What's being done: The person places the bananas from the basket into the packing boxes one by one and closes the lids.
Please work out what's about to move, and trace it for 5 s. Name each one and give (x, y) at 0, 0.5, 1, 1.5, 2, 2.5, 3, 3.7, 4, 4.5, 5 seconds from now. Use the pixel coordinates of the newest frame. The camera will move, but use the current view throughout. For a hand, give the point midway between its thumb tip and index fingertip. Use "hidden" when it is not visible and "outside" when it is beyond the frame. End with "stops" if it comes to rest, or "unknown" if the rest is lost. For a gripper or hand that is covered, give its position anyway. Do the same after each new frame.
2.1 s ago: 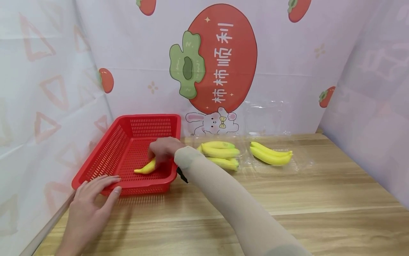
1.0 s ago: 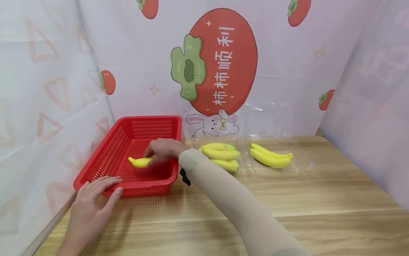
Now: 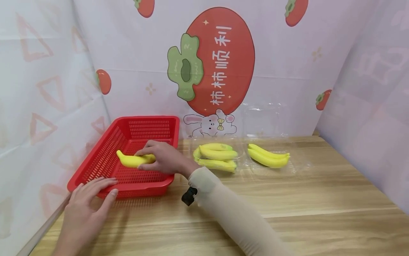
yellow banana: (134, 161) (131, 162) (139, 158) (148, 152) (167, 139) (177, 134) (189, 132) (202, 130) (211, 129) (224, 129) (238, 130)
right hand: (135, 164) (133, 164) (140, 161) (147, 156) (163, 142) (173, 134) (184, 131) (198, 130) (208, 129) (222, 130) (235, 131)

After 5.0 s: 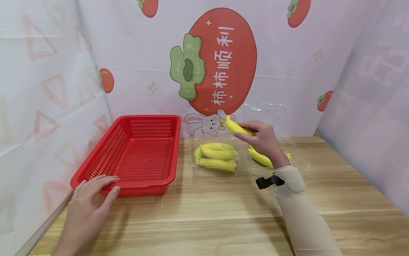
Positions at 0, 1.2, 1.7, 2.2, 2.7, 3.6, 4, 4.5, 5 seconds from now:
yellow banana: (239, 130) (264, 135) (268, 135) (265, 145) (263, 149) (262, 150) (262, 149) (261, 148) (267, 149)
right hand: (236, 130) (263, 136) (268, 136) (265, 146) (262, 151) (263, 152) (262, 151) (264, 148) (271, 136)

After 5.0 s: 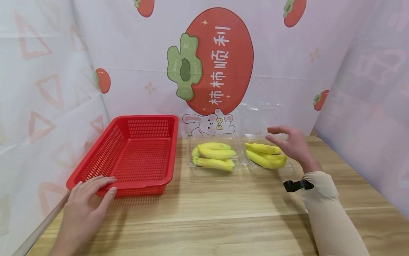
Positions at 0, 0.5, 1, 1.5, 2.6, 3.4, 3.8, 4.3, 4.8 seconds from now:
left hand: (115, 184) (114, 184) (115, 184) (116, 180) (218, 132) (243, 112) (245, 109) (249, 113) (254, 114)
right hand: (268, 135) (267, 134) (269, 135) (273, 131) (295, 117) (289, 111) (290, 114) (289, 117) (282, 122)

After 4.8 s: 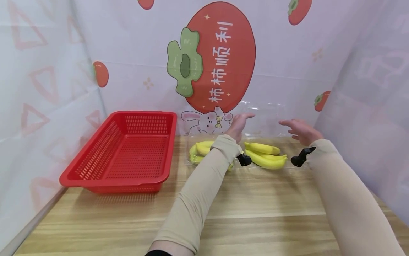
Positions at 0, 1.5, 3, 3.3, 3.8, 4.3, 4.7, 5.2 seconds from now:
clear plastic clamshell box: (266, 144) (267, 144) (271, 151) stops
left hand: (255, 114) (255, 110) (263, 156) (264, 163) (263, 164) (270, 167) (268, 168) (264, 166)
right hand: (283, 122) (298, 109) unknown

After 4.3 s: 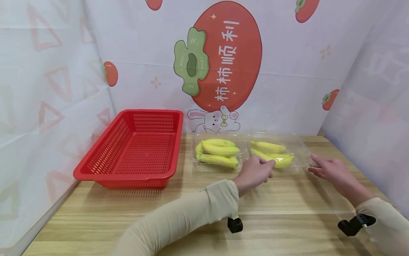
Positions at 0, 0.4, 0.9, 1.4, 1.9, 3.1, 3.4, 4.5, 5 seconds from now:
left hand: (275, 166) (273, 167) (269, 165) stops
right hand: (316, 158) (310, 163) stops

